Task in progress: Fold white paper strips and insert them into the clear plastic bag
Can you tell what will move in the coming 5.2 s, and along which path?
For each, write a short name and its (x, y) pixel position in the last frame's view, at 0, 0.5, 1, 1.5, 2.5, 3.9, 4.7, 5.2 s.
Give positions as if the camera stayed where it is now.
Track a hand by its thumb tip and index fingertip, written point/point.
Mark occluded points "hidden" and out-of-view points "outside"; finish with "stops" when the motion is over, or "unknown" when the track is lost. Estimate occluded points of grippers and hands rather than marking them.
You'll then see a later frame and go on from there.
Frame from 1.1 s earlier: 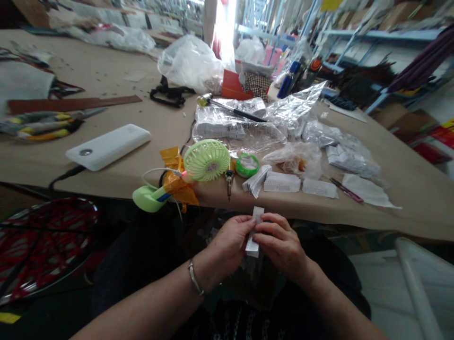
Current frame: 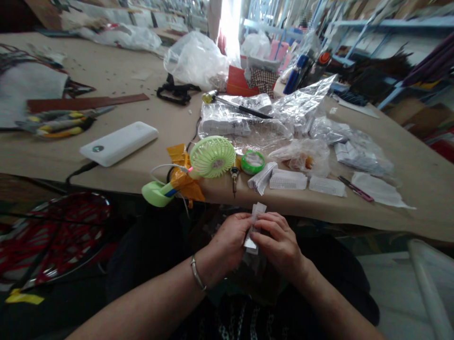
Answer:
white paper strip: (255, 228) (251, 228) (253, 233) (250, 246) (246, 243) (233, 213) (233, 213) hidden
left hand: (267, 223)/(266, 221) (261, 221)/(262, 221) (260, 221)/(264, 224) (263, 234)/(265, 243) (261, 232)/(260, 240) (231, 204)/(236, 209) (231, 201)/(235, 209) (233, 221)/(237, 218)
right hand: (258, 238)/(249, 238) (256, 240)/(249, 242) (268, 224)/(268, 218) (259, 227)/(258, 223) (259, 231)/(254, 215) (239, 203)/(238, 206) (238, 202)/(236, 202) (264, 198)/(261, 187)

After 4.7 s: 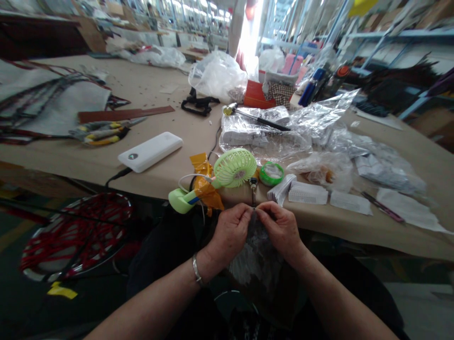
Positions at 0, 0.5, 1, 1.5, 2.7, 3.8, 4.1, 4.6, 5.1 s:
white paper strip: hidden (282, 194) (281, 226) (273, 245) (272, 247) (270, 249) (269, 249) (273, 259) (266, 263)
left hand: (252, 212)/(255, 221) (251, 232)/(255, 229) (279, 219)/(287, 227) (281, 228)/(283, 227) (280, 231)/(282, 233) (279, 236)/(277, 236) (282, 233)/(280, 238) (285, 238)/(291, 247) (284, 246)/(283, 253)
right hand: (259, 213)/(256, 213) (284, 211)/(281, 199) (289, 241)/(282, 238) (297, 212)/(295, 199) (326, 218)/(342, 200) (275, 260)/(270, 262) (275, 260)/(269, 264) (282, 234)/(282, 236) (276, 238)/(276, 239)

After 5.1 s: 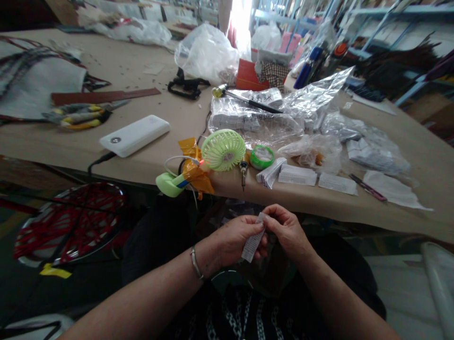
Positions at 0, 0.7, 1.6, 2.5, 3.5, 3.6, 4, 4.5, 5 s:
white paper strip: (253, 240) (251, 236) (252, 245) (240, 235) (241, 204) stops
left hand: (269, 224)/(269, 230) (265, 226)/(265, 229) (272, 232)/(266, 246) (256, 219)/(253, 231) (244, 202)/(246, 209) (242, 200)/(245, 206) (240, 196)/(244, 203) (239, 194)/(243, 202) (238, 197)/(242, 206)
right hand: (263, 217)/(263, 218) (262, 224)/(257, 207) (262, 234)/(256, 227) (253, 213)/(252, 214) (246, 199)/(246, 202) (246, 198)/(246, 203) (245, 196)/(245, 200) (245, 194)/(246, 198) (246, 197)/(245, 201)

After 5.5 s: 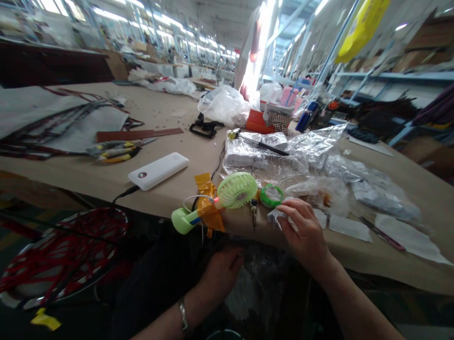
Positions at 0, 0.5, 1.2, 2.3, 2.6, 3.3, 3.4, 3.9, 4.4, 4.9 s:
white paper strip: (277, 214) (295, 211) (287, 223) (277, 269) (281, 270) (274, 270) (275, 271) (274, 274) (272, 270) (271, 273)
white paper strip: hidden hidden hidden (305, 233) (281, 277) hidden hidden hidden hidden hidden
white paper strip: hidden hidden hidden hidden hidden hidden hidden (342, 239) (270, 282) hidden
left hand: (242, 259)/(248, 254) (247, 267)/(251, 269) (277, 269)/(280, 277) (284, 253)/(284, 255) (289, 261)/(292, 259) (281, 257)/(284, 257) (282, 258)/(283, 258) (281, 260)/(284, 261) (281, 262)/(281, 260) (284, 262)/(284, 264)
right hand: (280, 219)/(276, 209) (295, 214)/(293, 212) (293, 236)/(285, 233) (311, 240)/(306, 240) (289, 282)/(284, 285) (321, 249)/(331, 228) (326, 245)/(341, 225) (344, 255)/(340, 253) (277, 287)/(272, 289) (277, 290)/(269, 290)

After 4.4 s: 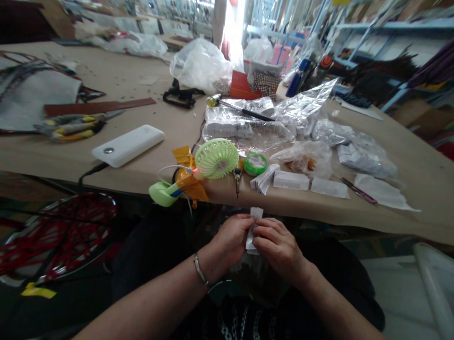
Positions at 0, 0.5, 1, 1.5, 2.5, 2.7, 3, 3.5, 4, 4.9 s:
white paper strip: (253, 230) (252, 232) (258, 243) (257, 242) (246, 219) (241, 213) (238, 209) (236, 211) (236, 211) hidden
left hand: (262, 222)/(262, 221) (264, 222)/(264, 224) (268, 227)/(271, 235) (271, 228)/(270, 236) (252, 218)/(253, 233) (247, 217)/(250, 226) (238, 210)/(242, 213) (234, 204)/(239, 209) (234, 202)/(239, 208) (234, 219)/(238, 216)
right hand: (258, 243)/(254, 245) (258, 246)/(250, 247) (264, 231)/(254, 218) (263, 230)/(253, 217) (250, 213)/(251, 217) (246, 210)/(247, 214) (242, 206)/(241, 209) (241, 203)/(240, 207) (241, 201)/(239, 204) (267, 200)/(264, 189)

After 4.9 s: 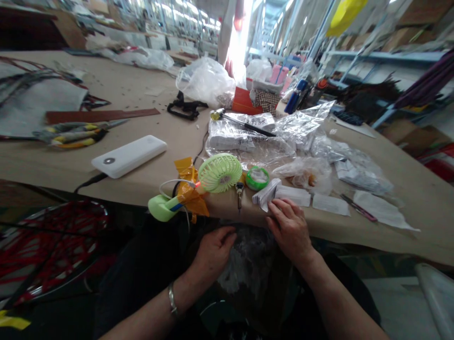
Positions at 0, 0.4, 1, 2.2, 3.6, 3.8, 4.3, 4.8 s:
white paper strip: (269, 198) (268, 224) (259, 253) (260, 259) (252, 259) (257, 264) (261, 278) (253, 272)
left hand: (235, 236)/(239, 232) (261, 228)/(266, 236) (265, 237)/(266, 234) (268, 242)/(270, 244) (264, 242)/(265, 244) (267, 244)/(272, 250) (273, 260)/(276, 267) (264, 255)/(267, 261)
right hand: (269, 215)/(267, 204) (276, 238)/(268, 236) (285, 217)/(283, 205) (310, 221)/(322, 203) (263, 274)/(258, 263) (271, 246)/(268, 233) (275, 263)/(262, 253) (262, 256)/(254, 236)

